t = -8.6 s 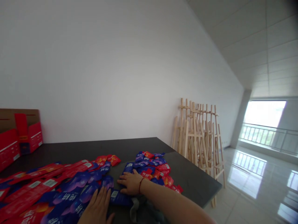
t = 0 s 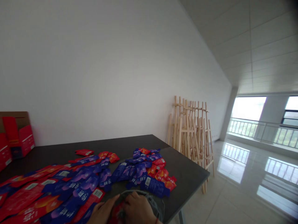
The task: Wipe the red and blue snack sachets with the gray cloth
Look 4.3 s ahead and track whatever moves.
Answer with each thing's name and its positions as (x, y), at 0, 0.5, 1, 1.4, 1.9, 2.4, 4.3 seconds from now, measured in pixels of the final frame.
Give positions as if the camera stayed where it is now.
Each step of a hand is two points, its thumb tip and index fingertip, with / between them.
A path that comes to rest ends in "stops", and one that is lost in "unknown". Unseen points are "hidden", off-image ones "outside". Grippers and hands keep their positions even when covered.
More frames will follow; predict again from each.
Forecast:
gray cloth: (148, 200) (142, 194) (133, 185) (123, 182) (142, 188) stops
red snack sachet: (117, 210) (117, 198) (120, 193) (119, 200) (119, 202) (117, 203) hidden
left hand: outside/(119, 198) (111, 197)/(120, 188) (109, 199)/(113, 192) (115, 200)/(117, 206) (108, 208)/(112, 210) (106, 209)/(110, 210) unknown
right hand: (122, 218)/(124, 211) (116, 196)/(116, 189) (133, 189)/(131, 185) (124, 186)/(122, 181) (125, 197)/(128, 192) (127, 201)/(126, 197) (139, 178)/(137, 176)

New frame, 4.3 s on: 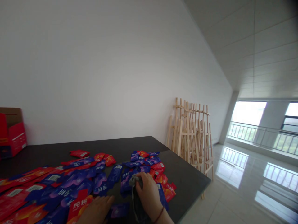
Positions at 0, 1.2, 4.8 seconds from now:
gray cloth: (136, 198) (123, 199) (134, 193)
right hand: (136, 185)/(133, 182) (123, 205)/(123, 196) (106, 196)/(111, 191)

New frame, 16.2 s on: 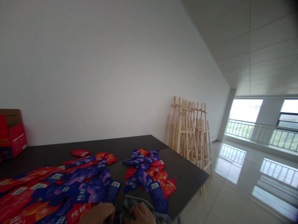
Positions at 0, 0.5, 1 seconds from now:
gray cloth: (137, 207) (160, 201) (136, 200)
blue snack sachet: (92, 194) (92, 194) (99, 192)
right hand: (128, 222)/(127, 216) (148, 209)/(146, 202) (140, 208)/(131, 204)

